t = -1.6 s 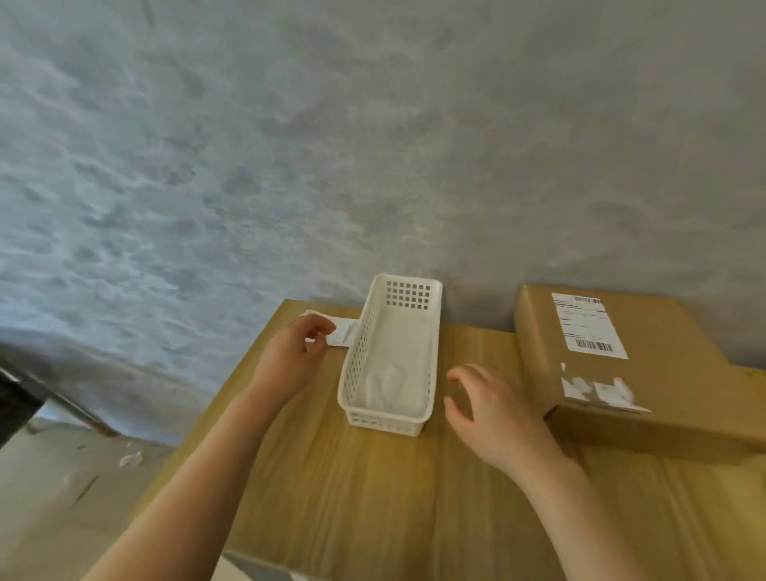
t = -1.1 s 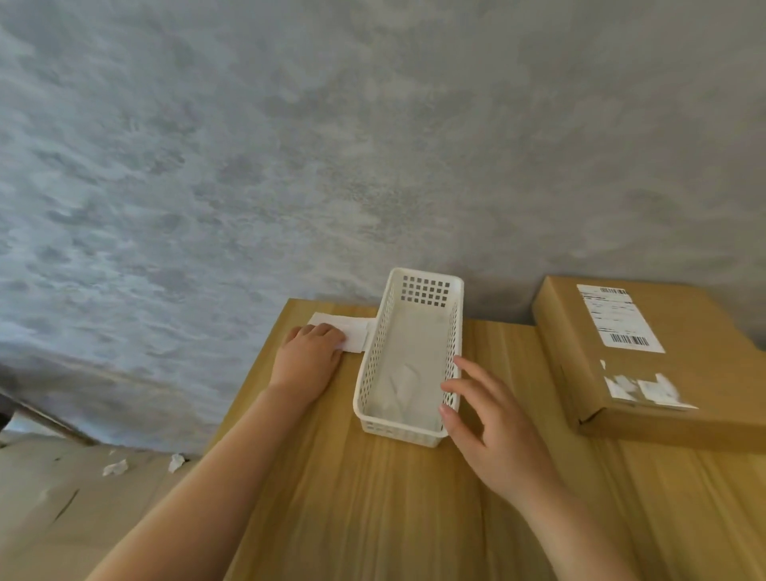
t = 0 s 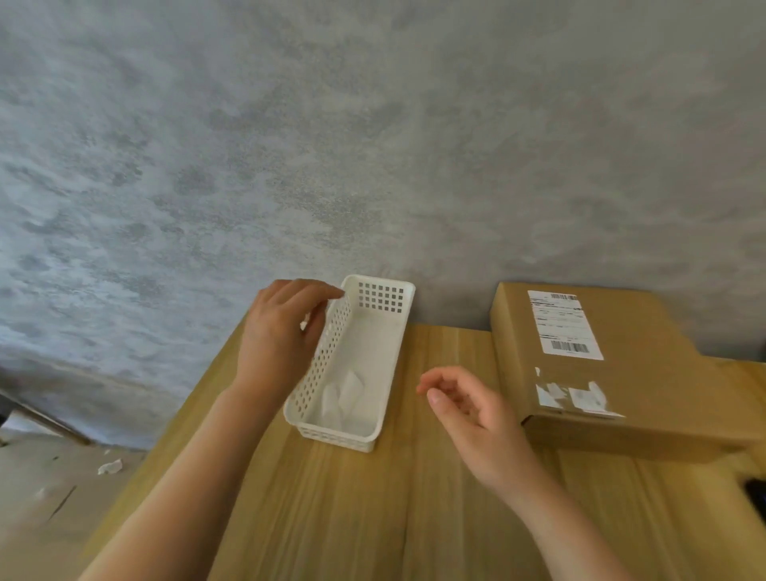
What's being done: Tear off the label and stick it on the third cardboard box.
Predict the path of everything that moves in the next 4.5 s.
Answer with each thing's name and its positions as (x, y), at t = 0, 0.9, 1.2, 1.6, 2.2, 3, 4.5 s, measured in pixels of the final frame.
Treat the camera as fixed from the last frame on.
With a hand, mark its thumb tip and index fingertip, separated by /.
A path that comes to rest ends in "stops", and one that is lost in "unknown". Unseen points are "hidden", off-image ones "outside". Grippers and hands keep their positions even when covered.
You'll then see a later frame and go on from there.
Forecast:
white adhesive label: hidden (615, 427) (630, 426) (621, 410) (636, 390) (631, 365) (613, 374)
left hand: (321, 303)/(334, 297) (540, 403)/(560, 405) (558, 390)/(572, 399) (558, 387)/(568, 399) (598, 394)/(608, 413) (646, 395)/(643, 402) (611, 393)/(609, 397)
right hand: (427, 392)/(417, 384) (669, 455)/(643, 438) (689, 450)/(669, 449) (679, 423)/(657, 426) (654, 398)/(660, 377) (658, 409)/(635, 405) (635, 401)/(637, 409)

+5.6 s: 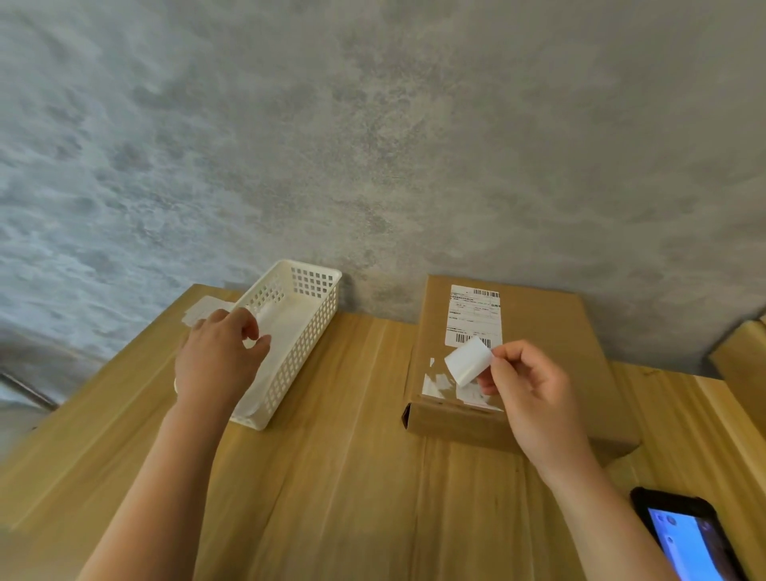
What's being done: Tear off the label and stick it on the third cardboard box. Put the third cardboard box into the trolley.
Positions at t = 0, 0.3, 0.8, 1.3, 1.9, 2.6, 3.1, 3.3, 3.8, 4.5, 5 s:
cardboard box with torn sticker remnants: (521, 357) (521, 357) (521, 357) (521, 357) (521, 357) (521, 357) (521, 357) (521, 357) (520, 362) (390, 315) outside
white adhesive label: (468, 361) (477, 364) (519, 377) (567, 372) (556, 398) (555, 401) (552, 402) (138, 453) stops
left hand: (268, 334)/(255, 336) (297, 325)/(290, 322) (517, 405)/(502, 382) (510, 370)/(515, 373) (519, 395)/(519, 381) (517, 390)/(509, 376) (519, 436)/(509, 386) (496, 408)/(476, 359) (416, 351)/(435, 360) (269, 333)/(307, 325) outside
right hand: (493, 362)/(484, 368) (502, 366)/(492, 372) (534, 375)/(525, 385) (582, 392)/(605, 381) (595, 398)/(604, 422) (588, 405)/(609, 415) (572, 431)/(576, 388) (600, 417)/(615, 384) (627, 388)/(592, 402) (524, 363)/(491, 352) (13, 407)/outside

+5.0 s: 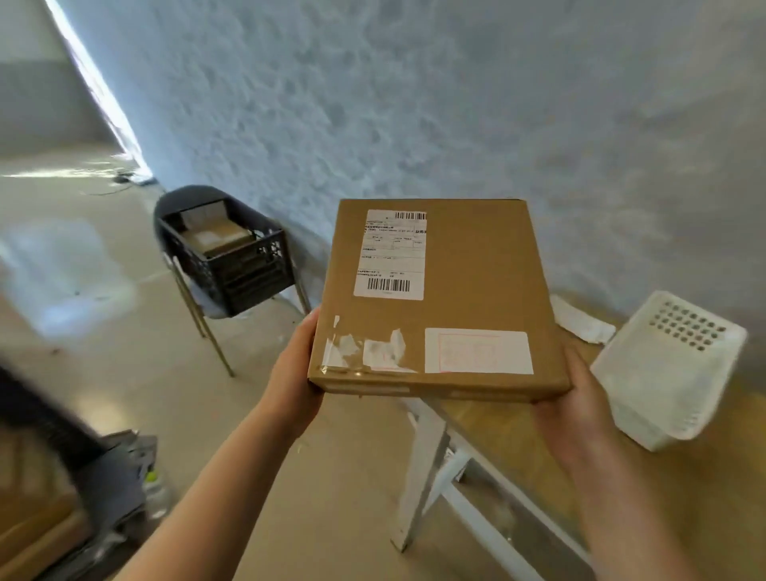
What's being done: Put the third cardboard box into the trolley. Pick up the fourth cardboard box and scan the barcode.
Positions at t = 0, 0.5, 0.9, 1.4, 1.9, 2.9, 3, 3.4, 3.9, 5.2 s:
cardboard box with torn sticker remnants: (436, 296) (209, 295) (193, 245) (197, 207) (206, 204) (207, 216) (206, 214) (203, 217) (203, 217) hidden
left hand: (332, 322)/(356, 314) (134, 333)/(160, 328) (130, 264)/(153, 257) (157, 221)/(161, 221) (176, 222)/(176, 220) (179, 226)/(180, 232) (181, 224)/(177, 230) (190, 210)/(194, 210) (245, 201)/(254, 201) outside
right hand: (544, 345)/(514, 341) (293, 302)/(273, 307) (258, 252)/(246, 258) (243, 210)/(235, 214) (239, 200)/(238, 202) (230, 209)/(237, 213) (229, 207)/(235, 210) (235, 198)/(234, 199) (274, 215)/(276, 215) outside

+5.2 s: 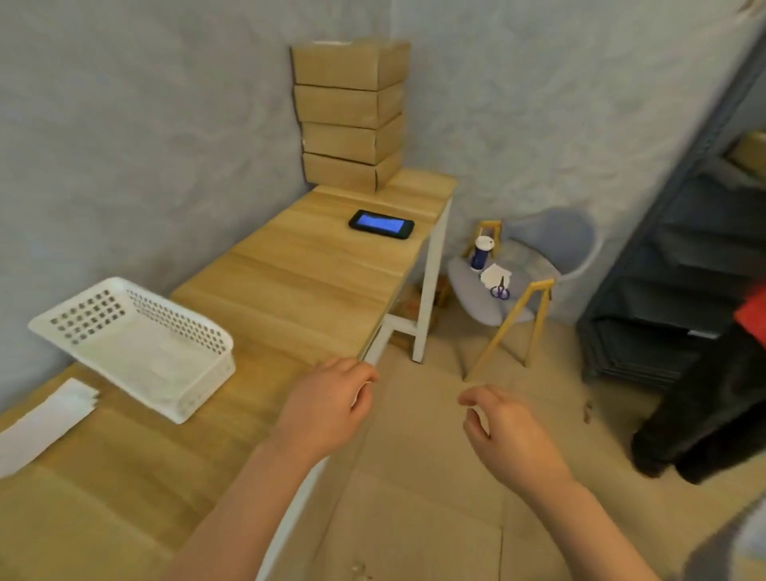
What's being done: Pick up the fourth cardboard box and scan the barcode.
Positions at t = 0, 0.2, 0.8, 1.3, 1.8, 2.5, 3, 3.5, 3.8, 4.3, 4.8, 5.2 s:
cardboard box with black stripe marks: (351, 64) (351, 64) (351, 64) (351, 64) (359, 67) (318, 72) (290, 209) (297, 232) stops
black handheld scanner phone: (382, 224) (382, 224) (382, 224) (382, 224) (382, 224) (382, 224) (382, 224) (382, 224) (382, 224) (382, 223) (353, 178) (339, 190)
left hand: (365, 385)/(376, 375) (409, 316)/(417, 310) (428, 180)/(431, 177) (378, 97)/(376, 80) (361, 69)/(345, 53) (313, 98)/(306, 80) (283, 232)/(259, 214) (283, 267)/(272, 251) (277, 270)/(277, 257) (280, 268)/(285, 254) stops
right hand: (470, 416)/(458, 404) (503, 342)/(494, 334) (495, 182)/(486, 181) (440, 96)/(434, 89) (411, 56)/(407, 41) (380, 66)/(378, 39) (350, 200)/(341, 185) (364, 210)/(353, 202) (375, 225)/(379, 216) (380, 232)/(382, 217) (356, 188)/(357, 179) (343, 196)/(341, 191)

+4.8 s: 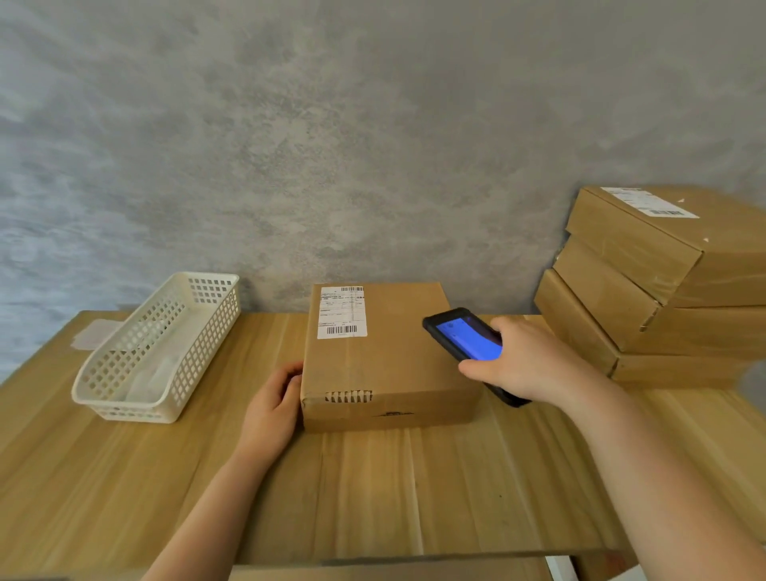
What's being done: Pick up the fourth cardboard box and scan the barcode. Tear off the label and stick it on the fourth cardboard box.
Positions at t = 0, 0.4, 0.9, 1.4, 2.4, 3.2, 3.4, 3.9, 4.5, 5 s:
black handheld scanner phone: (476, 351) (410, 352) (413, 341) (423, 344) (511, 395) (520, 398) stops
white adhesive label with red print: hidden hidden hidden hidden (99, 329) (99, 329) (99, 329) (99, 329) (90, 322) (61, 283)
left hand: (300, 375)/(314, 363) (300, 377)/(315, 366) (300, 377)/(313, 365) (300, 377)/(313, 364) (302, 376)/(314, 362) (211, 354)/(225, 339) (127, 337)/(143, 323) (103, 352)/(119, 329) (108, 336)/(113, 337) (85, 294)/(71, 302)
right hand: (459, 368)/(491, 354) (394, 366)/(426, 354) (394, 352)/(432, 344) (406, 353)/(447, 350) (492, 419)/(533, 410) (347, 334)/(350, 315) (263, 343)/(265, 323) (158, 349)/(153, 333) (160, 355)/(156, 342) (165, 349)/(160, 335)

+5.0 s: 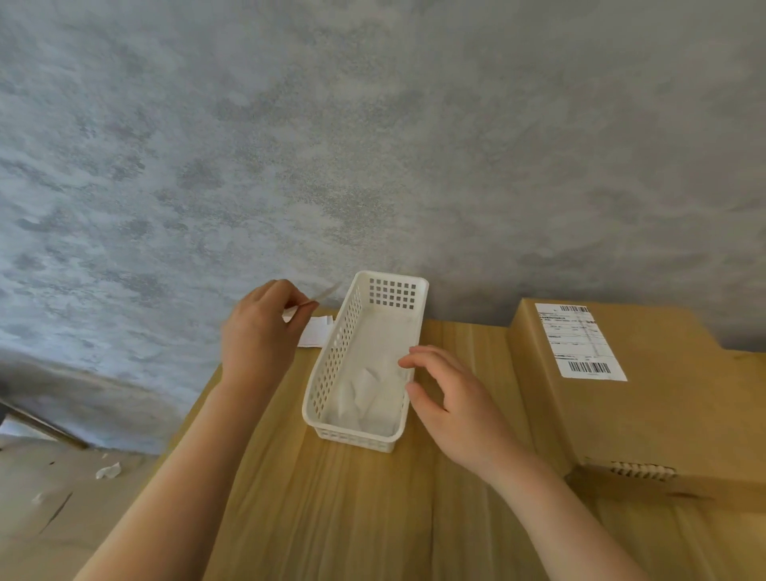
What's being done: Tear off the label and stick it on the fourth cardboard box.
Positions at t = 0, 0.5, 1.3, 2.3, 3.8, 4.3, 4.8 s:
white adhesive label with red print: (314, 300) (314, 330) (469, 358) (637, 426) (647, 371) (619, 375) (610, 392)
left hand: (308, 303)/(298, 312) (311, 330)/(297, 339) (431, 354)/(428, 352) (536, 396)/(547, 411) (610, 414)/(607, 416) (581, 416)/(597, 423) (561, 411)/(580, 424)
right hand: (406, 380)/(395, 360) (417, 390)/(406, 368) (495, 354)/(470, 368) (647, 419)/(629, 421) (609, 426)/(616, 428) (616, 428)/(604, 433) (593, 416)/(600, 436)

